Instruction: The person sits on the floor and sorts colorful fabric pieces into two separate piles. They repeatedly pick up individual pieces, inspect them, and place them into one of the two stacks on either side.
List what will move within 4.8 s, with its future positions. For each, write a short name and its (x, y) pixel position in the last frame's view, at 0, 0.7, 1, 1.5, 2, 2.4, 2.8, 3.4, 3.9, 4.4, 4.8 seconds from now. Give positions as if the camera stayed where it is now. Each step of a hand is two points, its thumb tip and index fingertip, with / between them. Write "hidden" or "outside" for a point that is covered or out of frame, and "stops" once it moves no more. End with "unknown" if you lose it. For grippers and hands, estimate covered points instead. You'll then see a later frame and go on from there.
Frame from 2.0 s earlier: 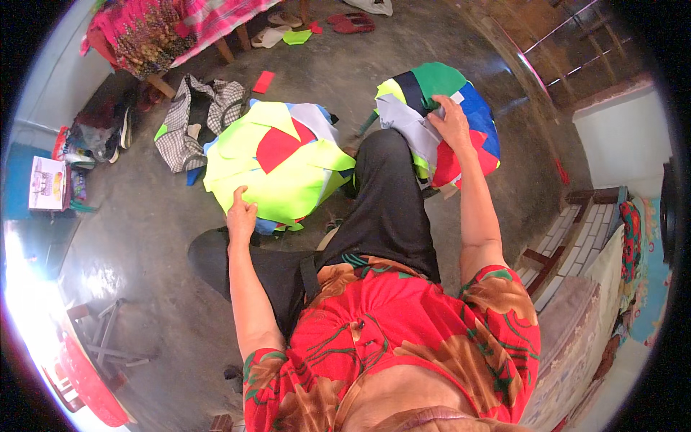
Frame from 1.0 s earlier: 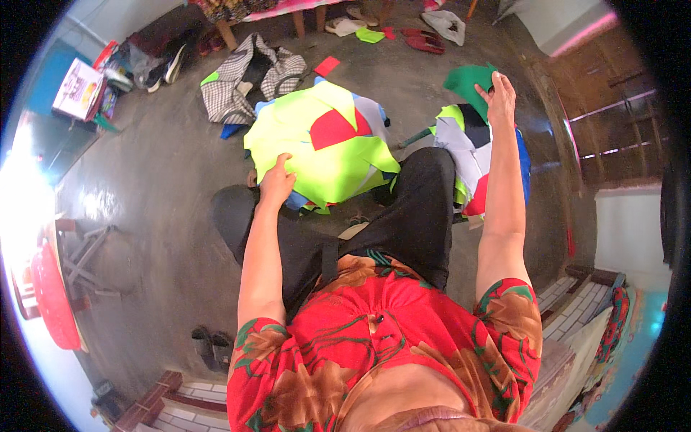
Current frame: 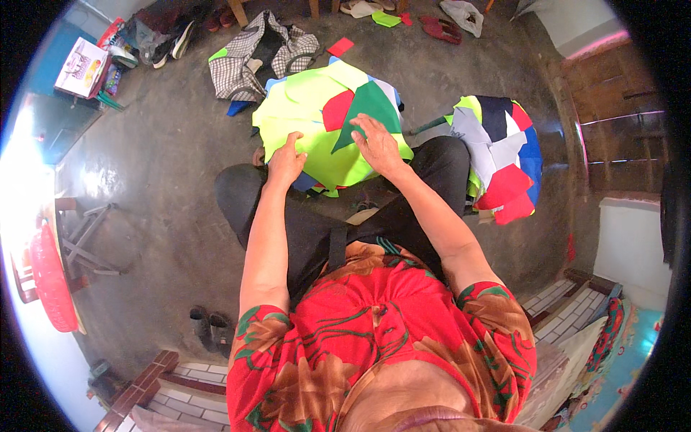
pointed red fabric piece: (504, 186) (504, 186) (504, 186) (504, 186) (501, 181) (491, 162) (332, 100) (328, 113) stops
right hand: (351, 140)/(354, 122) (349, 157)/(349, 129) (352, 159)/(352, 128) (515, 186)/(534, 182) (523, 178)/(529, 178) (498, 143)/(497, 145) (372, 86)/(372, 87) (372, 137)/(375, 127) (497, 178)/(500, 172) (520, 190)/(536, 185) (524, 185)/(527, 186)

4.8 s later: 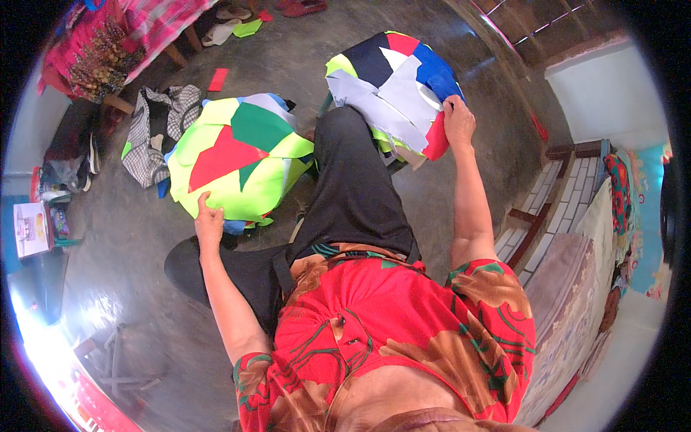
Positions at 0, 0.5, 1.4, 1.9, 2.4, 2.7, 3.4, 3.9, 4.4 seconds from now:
blue fabric piece: (442, 83) (399, 70) (242, 174) stops
rounded red fabric piece: (436, 137) (436, 137) (436, 137) (436, 137) (441, 127) (445, 125) (451, 113) (269, 141) (276, 141)
left hand: (220, 211)/(208, 193) (223, 208)/(210, 191) (223, 198)/(212, 183) (231, 204)/(225, 188) (228, 209)/(223, 190) (228, 209)/(223, 191) (232, 208)/(226, 191) stops
right hand: (445, 103)/(450, 102) (432, 57)/(427, 55) (271, 203)/(247, 190) (267, 208)/(247, 192) (430, 123)/(447, 111) (427, 125)/(449, 124) (474, 108)/(465, 99) (277, 165)/(276, 146) (280, 181)/(269, 161)

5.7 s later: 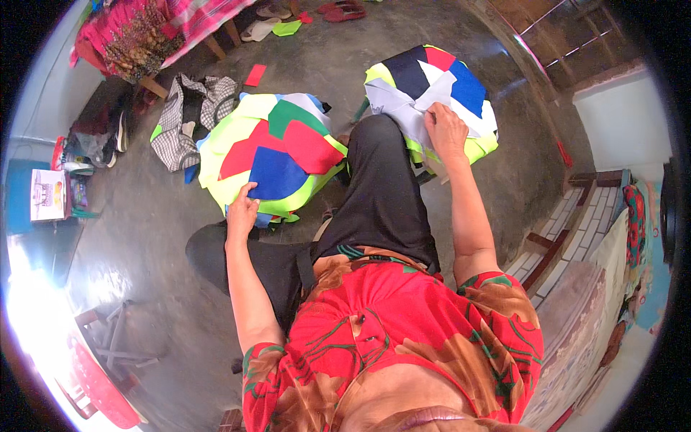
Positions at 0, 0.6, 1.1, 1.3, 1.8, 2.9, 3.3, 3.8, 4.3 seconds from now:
light gray fabric piece: (416, 111) (419, 110) (400, 98) (366, 110) (332, 139) (307, 166) (254, 234) (305, 208) (317, 197)
left hand: (256, 203)/(254, 185) (256, 202)/(254, 185) (258, 202)/(255, 185) (261, 200)/(258, 183) (265, 183)/(261, 173) (287, 178)/(281, 174) (247, 235)/(238, 231) (309, 194)/(307, 194) (313, 204)/(310, 195)
right hand: (428, 115)/(434, 113) (446, 103)/(450, 103) (433, 79)/(432, 78) (382, 86)/(374, 85) (334, 118)/(326, 122) (326, 134)/(322, 139) (344, 144)/(326, 145) (326, 192)/(296, 178) (316, 177)/(317, 185)

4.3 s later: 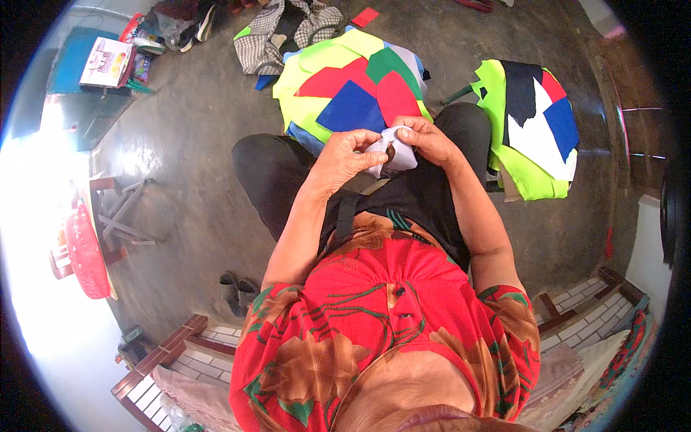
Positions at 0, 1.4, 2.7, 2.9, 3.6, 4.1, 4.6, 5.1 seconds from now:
light gray fabric piece: (393, 152) (389, 155) (389, 143) (383, 127) (330, 113) (328, 50) outside (321, 72)
left hand: (386, 157)/(386, 147) (372, 163)/(371, 158) (376, 147)/(376, 143) (371, 147)/(369, 138) (293, 88)/(304, 86) outside/(298, 0) outside (276, 98)/(274, 88)
right hand: (400, 133)/(396, 142) (397, 138)/(393, 147) (403, 138)/(391, 122) (397, 134)/(394, 121) (394, 122)/(394, 121) (390, 125)/(390, 122) (391, 124)/(390, 123) (393, 136)/(394, 131)

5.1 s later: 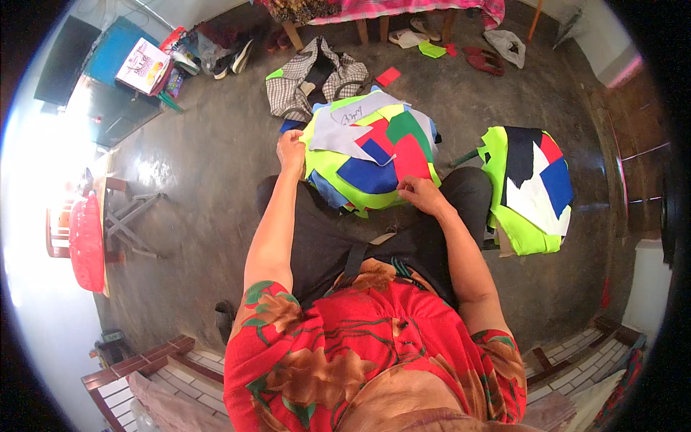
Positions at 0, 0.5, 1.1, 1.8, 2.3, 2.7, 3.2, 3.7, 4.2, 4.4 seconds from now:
light gray fabric piece: (344, 125) (344, 125) (340, 127) (338, 127) (334, 125) stops
left hand: (300, 144)/(300, 135) (325, 165)/(327, 147) (320, 154)/(313, 146) (314, 133)/(308, 132) (314, 143)/(297, 135) (335, 157)/(328, 147) (307, 415)/(382, 422) outside outside outside

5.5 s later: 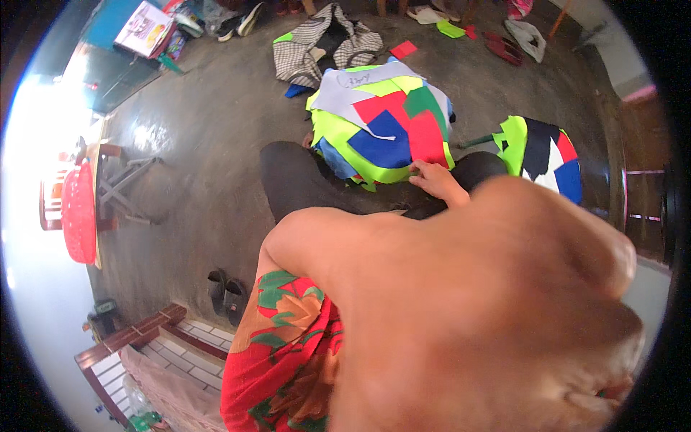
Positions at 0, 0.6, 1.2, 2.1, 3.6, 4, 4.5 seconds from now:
left hand: (531, 327)/(522, 358) (494, 216)/(509, 201) outside/(549, 384) (358, 83)/(487, 57) (285, 142)/(277, 130) (287, 149)/(282, 139) (287, 149)/(284, 141)
right hand: (411, 181)/(413, 171) (409, 182)/(412, 172) (409, 182)/(413, 173) (409, 183)/(412, 175) (401, 181)/(404, 170) (480, 157)/(485, 144) (549, 189)/(561, 185)

